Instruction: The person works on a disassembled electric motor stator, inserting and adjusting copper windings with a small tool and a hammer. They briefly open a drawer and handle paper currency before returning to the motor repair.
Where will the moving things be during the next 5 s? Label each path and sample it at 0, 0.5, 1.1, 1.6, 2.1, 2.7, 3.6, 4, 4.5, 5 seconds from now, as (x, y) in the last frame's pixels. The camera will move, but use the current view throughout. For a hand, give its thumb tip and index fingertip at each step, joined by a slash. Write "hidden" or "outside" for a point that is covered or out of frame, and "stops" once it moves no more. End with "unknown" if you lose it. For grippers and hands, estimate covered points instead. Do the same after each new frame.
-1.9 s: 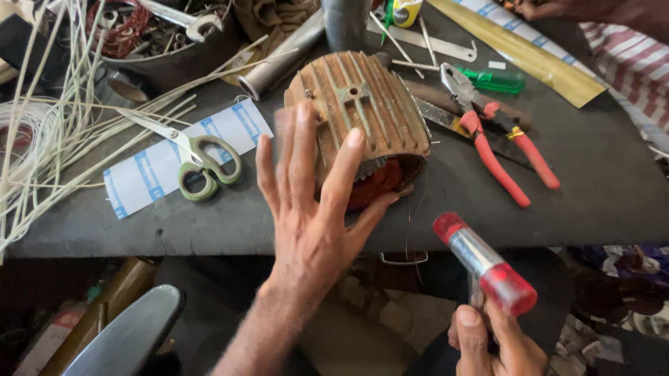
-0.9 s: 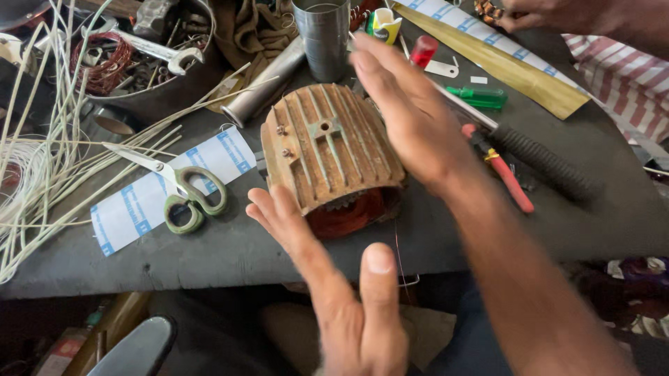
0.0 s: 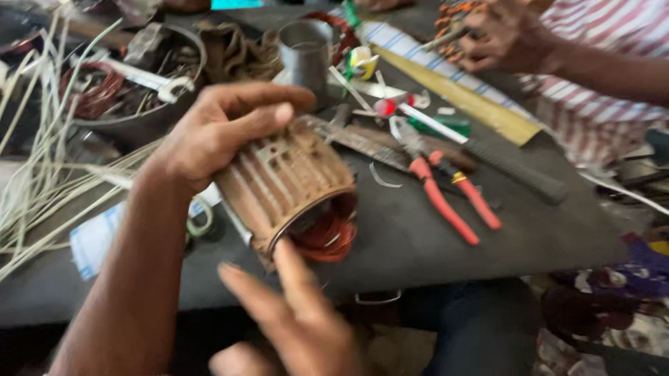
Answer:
left hand: (268, 123)/(284, 103) (323, 278)/(308, 233) (318, 270)/(309, 248) (306, 264)/(308, 254) (315, 269)/(315, 248) (307, 227)/(299, 220) (305, 269)/(308, 249) (318, 263)/(311, 236) (300, 262)/(311, 243) (304, 259)/(306, 242)
right hand: (252, 331)/(250, 283) (333, 277)/(325, 221) (342, 258)/(323, 231) (333, 259)/(317, 232) (347, 246)/(345, 203) (308, 209)/(335, 159) (330, 257)/(331, 238) (326, 260)/(327, 227) (324, 248)/(328, 225) (340, 242)/(334, 223)

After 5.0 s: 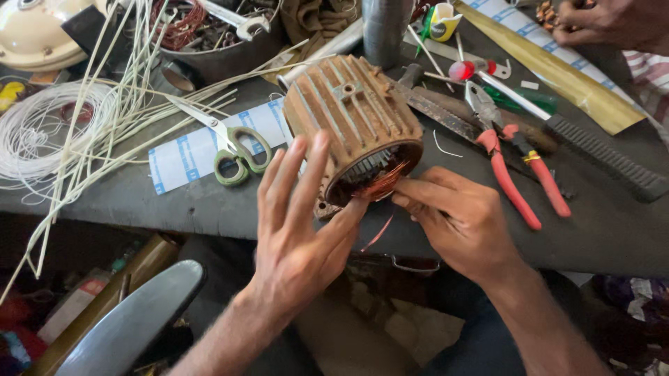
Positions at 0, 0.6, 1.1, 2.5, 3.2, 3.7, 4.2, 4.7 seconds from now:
left hand: (356, 212)/(362, 194) (365, 210)/(373, 193) (360, 207)/(372, 192) (374, 207)/(372, 185) (412, 220)/(388, 194) (409, 208)/(389, 198) (378, 217)/(377, 198) (352, 214)/(359, 196)
right hand: (395, 202)/(393, 181) (392, 207)/(385, 188) (395, 208)/(391, 189) (398, 198)/(402, 165) (435, 193)/(438, 171) (425, 195)/(431, 173) (404, 215)/(384, 191) (387, 215)/(392, 190)

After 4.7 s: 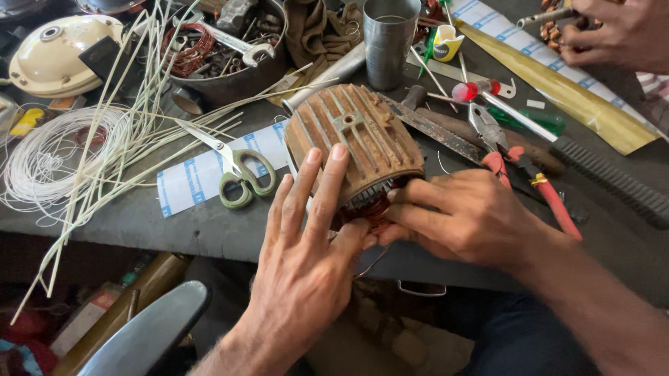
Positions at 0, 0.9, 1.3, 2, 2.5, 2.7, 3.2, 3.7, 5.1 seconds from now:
red-tipped mallet with black grip: (554, 140) (554, 140) (554, 140) (554, 140) (554, 140) (560, 141) (563, 244) (491, 279) (452, 285)
left hand: (354, 240)/(361, 222) (373, 225)/(284, 173) (377, 234)/(278, 163) (389, 247)/(279, 166) (390, 240)/(311, 163) (396, 229)/(314, 160) (408, 225)/(322, 160) (403, 214)/(323, 160) (392, 224)/(320, 158)
right hand: (390, 241)/(395, 216) (431, 225)/(403, 207) (425, 239)/(411, 223) (407, 205)/(438, 147) (479, 158)/(498, 129) (543, 140)/(564, 122) (554, 250)/(566, 222) (497, 295)/(482, 247) (459, 303)/(434, 288)

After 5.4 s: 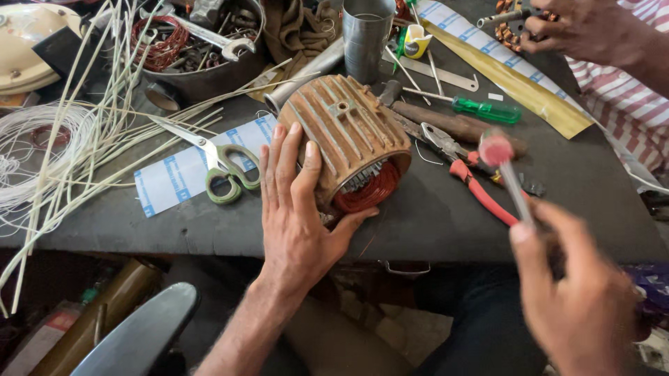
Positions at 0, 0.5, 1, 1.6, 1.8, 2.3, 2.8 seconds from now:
rusty ribbed motor stator with copper windings: (343, 145) (344, 142) (344, 140) (345, 141) (360, 146) (391, 210) (384, 192)
red-tipped mallet with black grip: (528, 221) (523, 168) stops
left hand: (372, 210)/(314, 145) (387, 204)/(360, 149) (379, 209)/(338, 144) (336, 129)/(298, 112) (366, 160)/(296, 116) (416, 273)/(316, 174) (400, 229)/(301, 148)
right hand: (516, 230)/(529, 212) (411, 191)/(390, 180) (404, 189)/(395, 169) (440, 168)/(427, 121) (458, 173)/(439, 122) (457, 239)/(444, 149) (443, 198)/(425, 139)

